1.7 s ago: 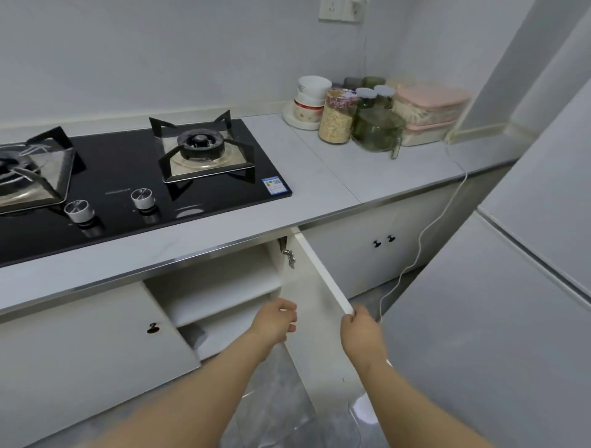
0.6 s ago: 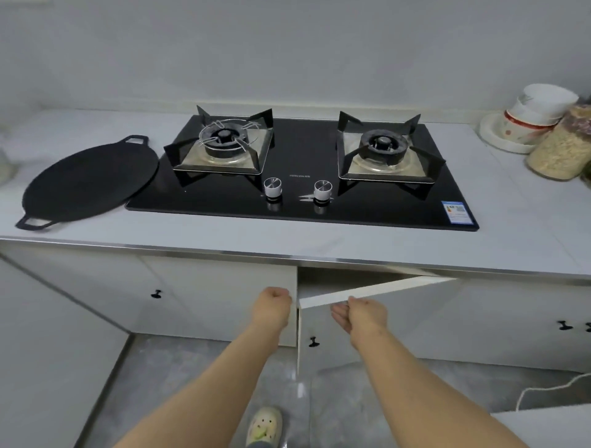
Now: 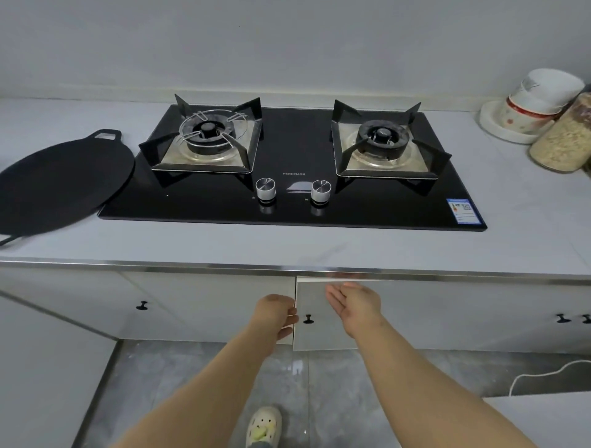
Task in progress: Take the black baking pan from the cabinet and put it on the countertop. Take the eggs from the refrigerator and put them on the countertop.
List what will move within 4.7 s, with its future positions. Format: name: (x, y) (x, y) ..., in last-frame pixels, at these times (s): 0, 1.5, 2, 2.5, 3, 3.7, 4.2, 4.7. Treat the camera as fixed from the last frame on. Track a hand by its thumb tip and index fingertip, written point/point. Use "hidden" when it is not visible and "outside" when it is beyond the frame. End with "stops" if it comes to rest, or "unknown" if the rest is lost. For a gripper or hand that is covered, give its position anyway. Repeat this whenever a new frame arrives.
left hand: (291, 302)/(294, 302) (346, 278)/(351, 279) (567, 225)/(580, 224) outside outside unknown
right hand: (338, 295)/(334, 287) (405, 282)/(396, 279) outside outside unknown

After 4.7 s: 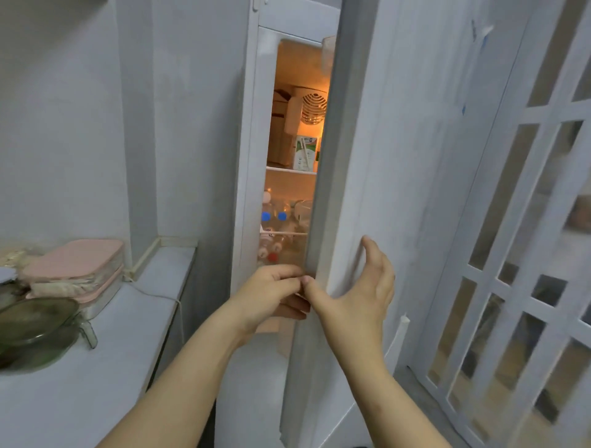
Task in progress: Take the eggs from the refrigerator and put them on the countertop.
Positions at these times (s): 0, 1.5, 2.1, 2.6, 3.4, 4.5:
upper refrigerator door: (388, 212) outside outside stops
pale whitish egg: hidden hidden (456, 226) (456, 226) (462, 230) (468, 231)
light brown egg: hidden hidden (476, 235) (476, 235) (487, 238) (492, 240)
left hand: (300, 281)/(319, 286) (512, 275)/(544, 282) (456, 205)/(471, 205) (464, 212)/(479, 197) (474, 227)/(479, 229) (476, 231)/(487, 237)
right hand: (303, 277)/(359, 231) (571, 279)/(560, 244) (499, 214)/(494, 205) (485, 216)/(479, 222) (485, 218)/(480, 230) (491, 222)/(480, 231)

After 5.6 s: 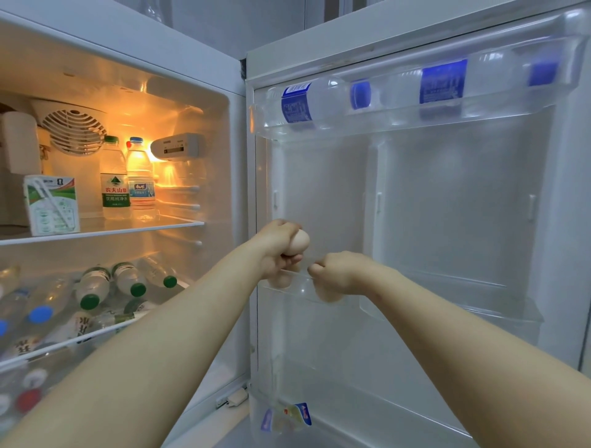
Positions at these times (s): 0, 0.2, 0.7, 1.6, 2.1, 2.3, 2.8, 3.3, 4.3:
pale whitish egg: (296, 242) (289, 240) (285, 239) (23, 370) hidden hidden hidden hidden hidden
light brown egg: (329, 288) (330, 287) (281, 302) (157, 341) hidden hidden hidden hidden hidden
left hand: (296, 228)/(301, 229) (287, 230)/(298, 226) (292, 222)/(290, 225) (29, 329)/(47, 341) unknown
right hand: (319, 272)/(327, 283) (314, 266)/(313, 270) (307, 259)/(317, 272) (144, 311)/(132, 328) unknown

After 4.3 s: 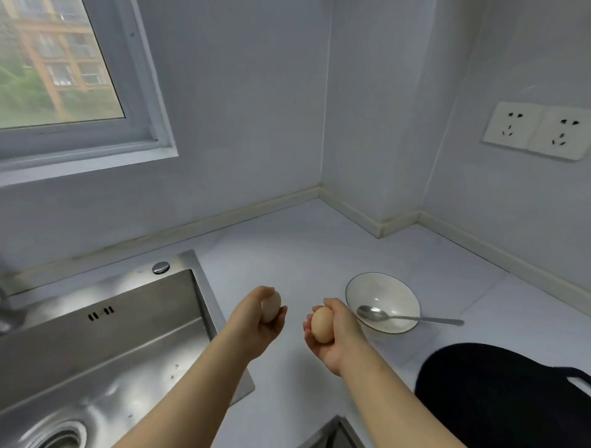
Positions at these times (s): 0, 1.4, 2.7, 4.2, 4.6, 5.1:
pale whitish egg: (270, 306) (249, 261) (247, 261) stops
light brown egg: (322, 324) (266, 257) (264, 259) (262, 264) (262, 264) (260, 269)
left hand: (277, 291)/(275, 295) (250, 263)/(247, 250) (249, 270)/(244, 250) (248, 282)/(232, 252) (253, 280)/(238, 260) (249, 279)/(236, 255)
right hand: (319, 303)/(311, 312) (269, 263)/(266, 252) (262, 269)/(263, 247) (268, 280)/(277, 253) (269, 283)/(279, 256) (264, 278)/(260, 263)

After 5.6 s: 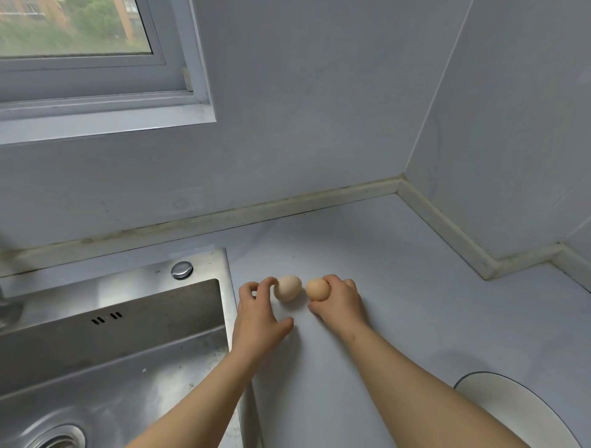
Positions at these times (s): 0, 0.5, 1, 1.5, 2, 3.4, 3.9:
left hand: (289, 315)/(275, 278) (289, 317)/(273, 276) (309, 320)/(297, 279) (420, 346)/(418, 297) unknown
right hand: (313, 299)/(318, 285) (316, 311)/(328, 276) (333, 326)/(355, 281) (439, 377)/(482, 340) unknown

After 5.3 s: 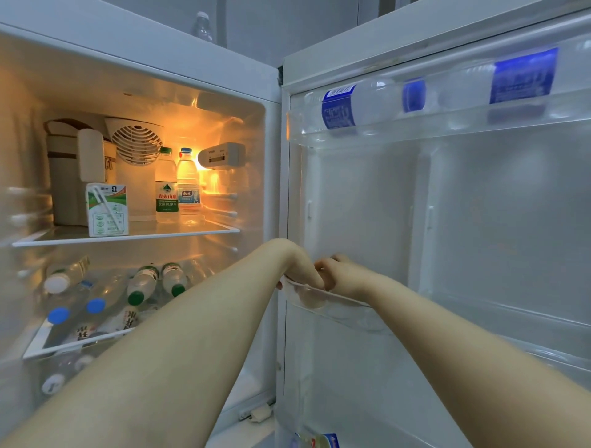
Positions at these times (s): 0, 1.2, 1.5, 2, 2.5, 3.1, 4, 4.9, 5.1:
brown egg: (311, 296) (308, 291) (305, 272) (300, 237) (209, 273) hidden hidden hidden hidden
beige egg: (325, 279) hidden hidden hidden (298, 268) outside hidden hidden hidden
left hand: (322, 287)/(306, 280) (323, 284)/(312, 279) (319, 270)/(311, 274) (315, 234)/(308, 228) (214, 246)/(225, 251) unknown
right hand: (313, 286)/(311, 266) (326, 295)/(338, 276) (334, 285)/(341, 272) (334, 272)/(336, 273) (292, 247)/(292, 250) unknown

